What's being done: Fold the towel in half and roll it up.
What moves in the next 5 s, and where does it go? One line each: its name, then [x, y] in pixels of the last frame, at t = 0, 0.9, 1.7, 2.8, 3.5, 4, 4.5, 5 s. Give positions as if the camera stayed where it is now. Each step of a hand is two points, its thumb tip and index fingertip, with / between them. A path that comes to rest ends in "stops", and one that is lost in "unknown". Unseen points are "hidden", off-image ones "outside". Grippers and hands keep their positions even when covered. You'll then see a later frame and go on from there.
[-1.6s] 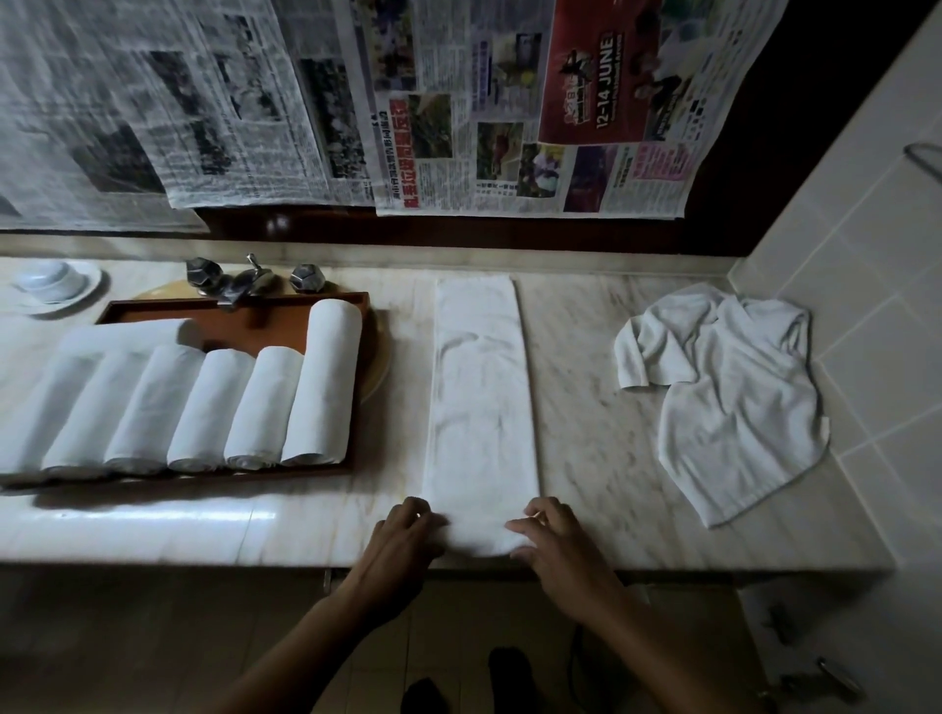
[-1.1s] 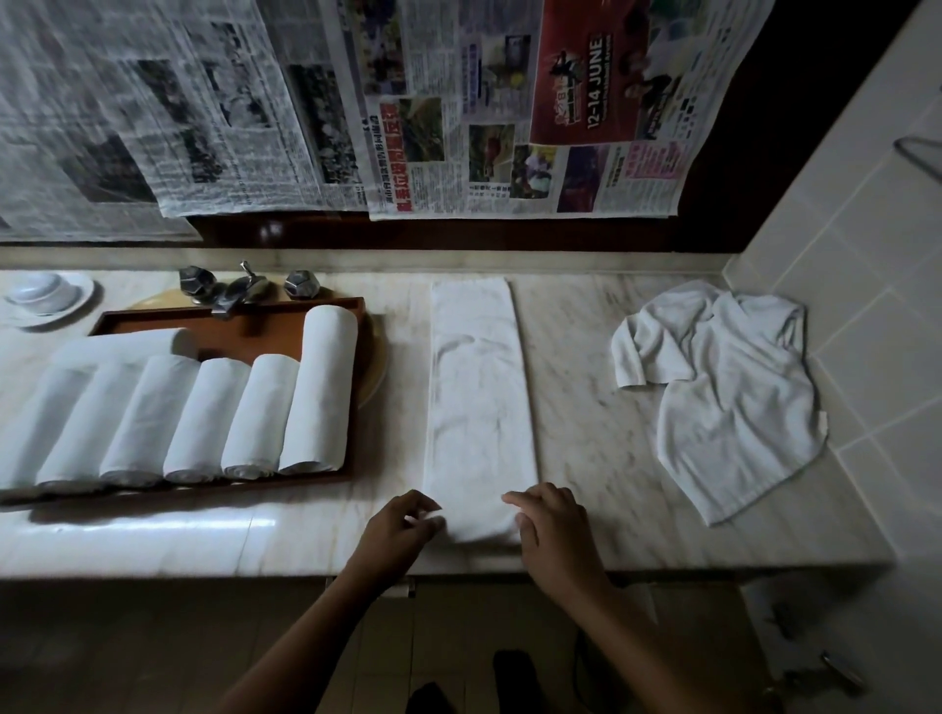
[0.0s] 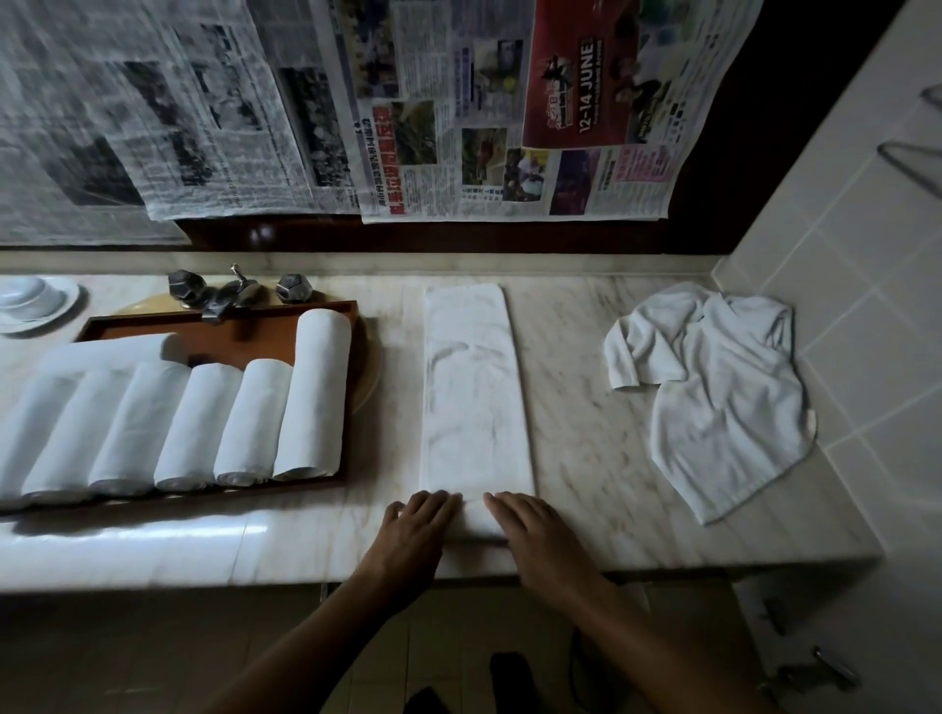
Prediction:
white hand towel: [474, 417] [473, 429] [472, 415] [473, 444] stops
left hand: [430, 569]/[451, 507] [435, 542]/[431, 520] [447, 559]/[454, 486] [441, 558]/[448, 516] [439, 532]/[432, 510] [467, 508]/[458, 506] [461, 500]/[449, 513] [461, 493]/[448, 504]
right hand: [518, 548]/[490, 499] [520, 538]/[513, 518] [498, 535]/[482, 488] [499, 553]/[498, 520] [501, 549]/[483, 509] [488, 483]/[480, 464] [424, 382]/[420, 356] [472, 379]/[478, 362]

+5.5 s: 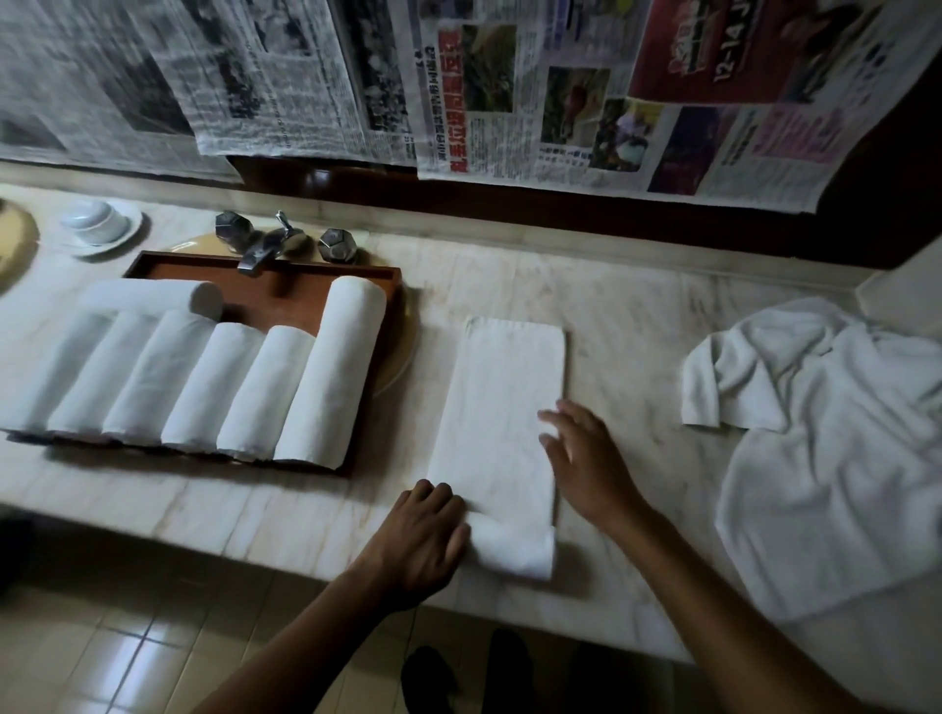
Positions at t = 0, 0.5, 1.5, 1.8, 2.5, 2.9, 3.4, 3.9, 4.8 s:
white hand towel: [497, 449] [489, 465] [478, 474] [477, 472] [472, 508] [471, 506] [473, 499] [471, 495] [474, 475]
left hand: [466, 520]/[450, 530] [456, 533]/[448, 539] [441, 610]/[465, 528] [443, 585]/[456, 506] [417, 607]/[434, 543] [426, 588]/[423, 535] [424, 558]/[419, 532] [418, 535]/[420, 520] [447, 562]/[446, 487]
right hand: [545, 436]/[543, 421] [504, 602]/[506, 539] [497, 623]/[489, 541] [492, 601]/[488, 524] [485, 632]/[507, 560] [502, 594]/[513, 542] [505, 568]/[536, 540] [511, 544]/[520, 533] [498, 571]/[489, 498]

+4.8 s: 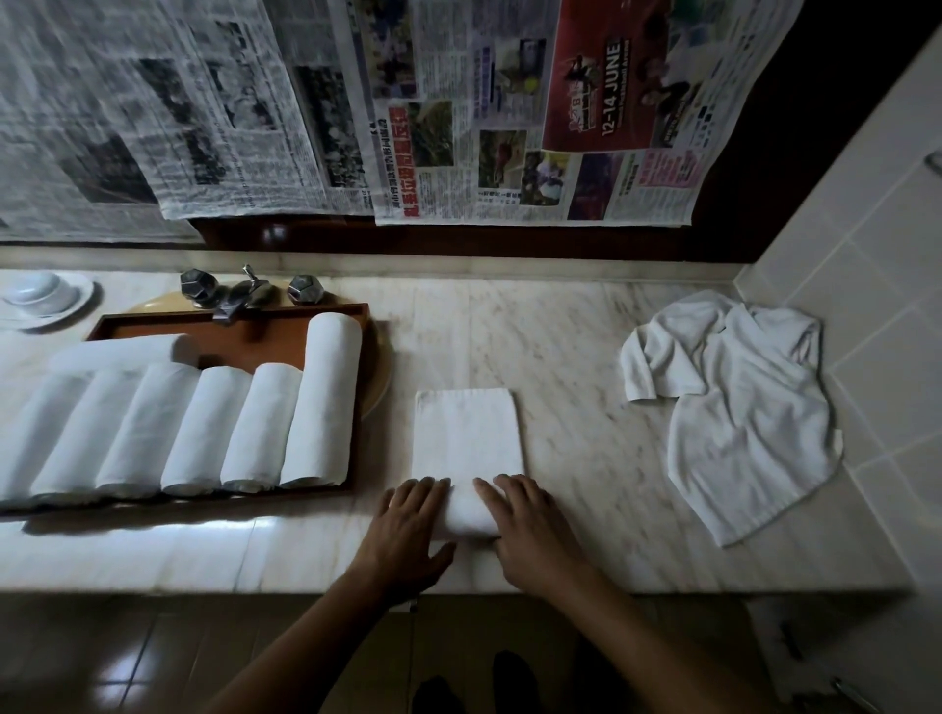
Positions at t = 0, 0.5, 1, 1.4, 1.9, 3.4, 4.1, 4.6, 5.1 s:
white hand towel: [467, 467] [469, 503] [470, 496] [468, 493] [468, 522] [467, 543] [464, 525] [465, 508] [459, 535]
left hand: [456, 546]/[442, 484] [459, 555]/[447, 519] [461, 523]/[445, 516] [453, 508]/[440, 486] [460, 578]/[456, 519] [457, 559]/[442, 537] [446, 506]/[436, 514] [429, 501]/[415, 495] [441, 503]/[431, 499]
right hand: [501, 546]/[483, 484] [489, 574]/[483, 515] [481, 569]/[474, 525] [497, 572]/[476, 505] [488, 582]/[476, 518] [479, 586]/[479, 523] [502, 583]/[472, 504] [496, 531]/[467, 477] [470, 571]/[458, 496]

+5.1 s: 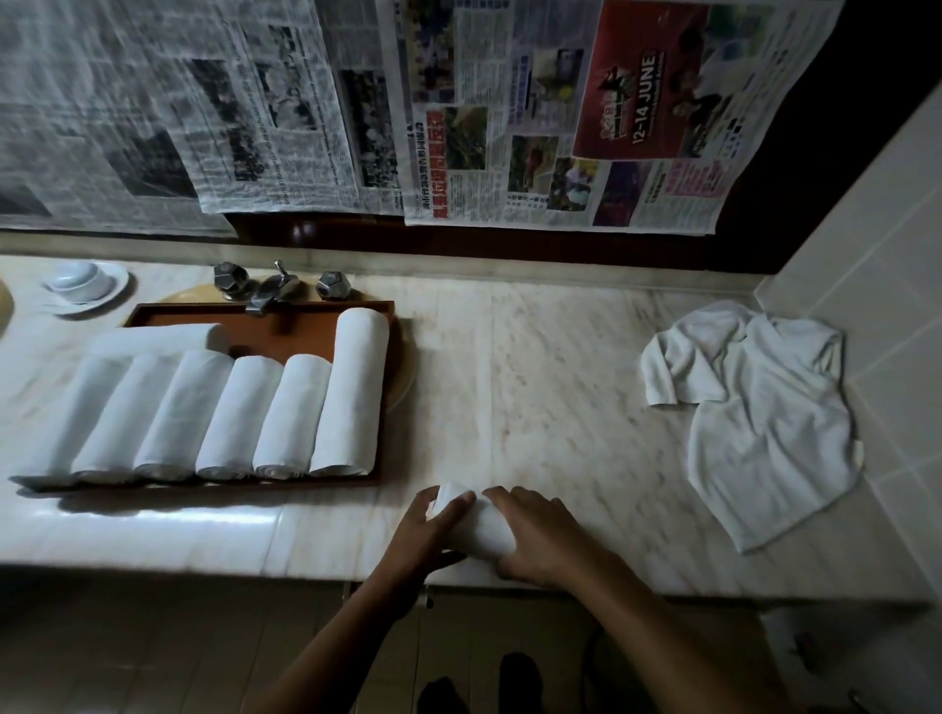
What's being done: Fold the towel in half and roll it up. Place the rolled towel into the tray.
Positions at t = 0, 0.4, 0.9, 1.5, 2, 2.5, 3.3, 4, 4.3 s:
white hand towel: [486, 527] [511, 491] [487, 442] [299, 372] [259, 313] [278, 348] [272, 346] stops
left hand: [471, 494]/[458, 491] [482, 444]/[472, 452] [445, 399]/[440, 395] [254, 338]/[254, 324] [191, 391]/[180, 370] [197, 440]/[189, 395] [192, 432]/[188, 389] [193, 428]/[186, 382] [191, 414]/[188, 382]
right hand: [496, 563]/[484, 490] [553, 458]/[545, 449] [531, 428]/[509, 431] [296, 384]/[294, 334] [251, 318]/[268, 291] [273, 344]/[286, 329] [277, 352]/[275, 327] [270, 353]/[256, 319] [275, 341]/[270, 305]

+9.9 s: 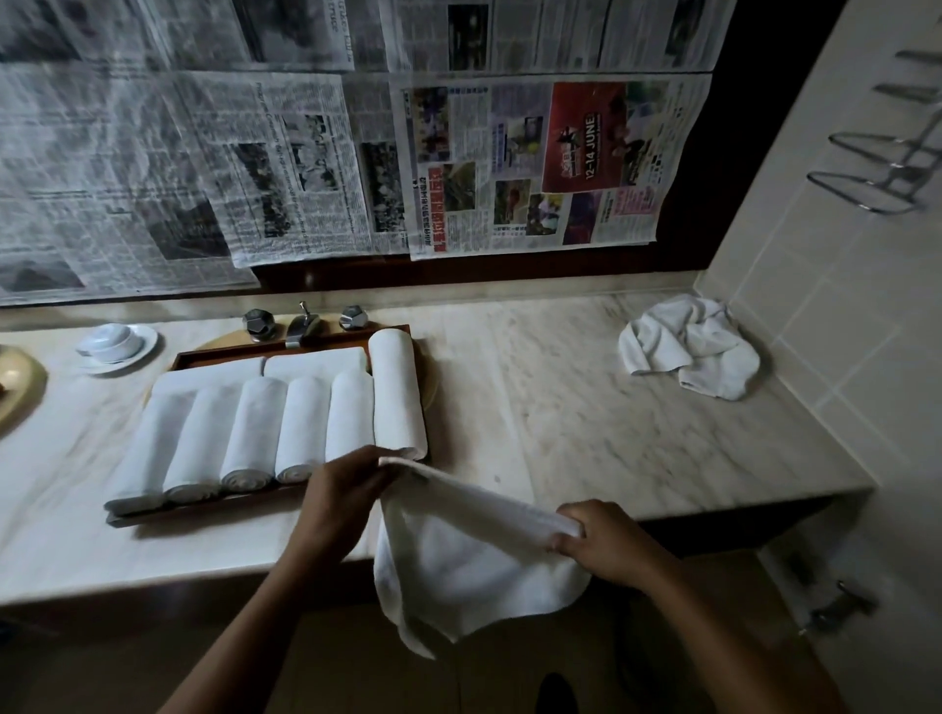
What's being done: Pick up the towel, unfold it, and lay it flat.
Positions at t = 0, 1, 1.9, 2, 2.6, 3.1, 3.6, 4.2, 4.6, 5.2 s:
white hand towel with label: [471, 556] [556, 462] [540, 369] [538, 369] [526, 359] [525, 362] [529, 374] [541, 406] [548, 407] [549, 414]
left hand: [399, 467]/[412, 471] [464, 347]/[449, 363] [456, 275]/[449, 279] [456, 279]/[449, 282] [483, 308]/[474, 300] [503, 331]/[496, 309] [514, 366]/[505, 343] [509, 417]/[496, 396] [545, 454]/[532, 425] [530, 475]/[514, 443]
right hand: [544, 536]/[556, 539] [643, 354]/[645, 352] [584, 270]/[590, 271] [579, 275]/[587, 277] [540, 305]/[546, 298] [531, 331]/[533, 310] [535, 371]/[533, 350] [580, 407]/[574, 388] [569, 454]/[563, 425] [591, 452]/[588, 424]

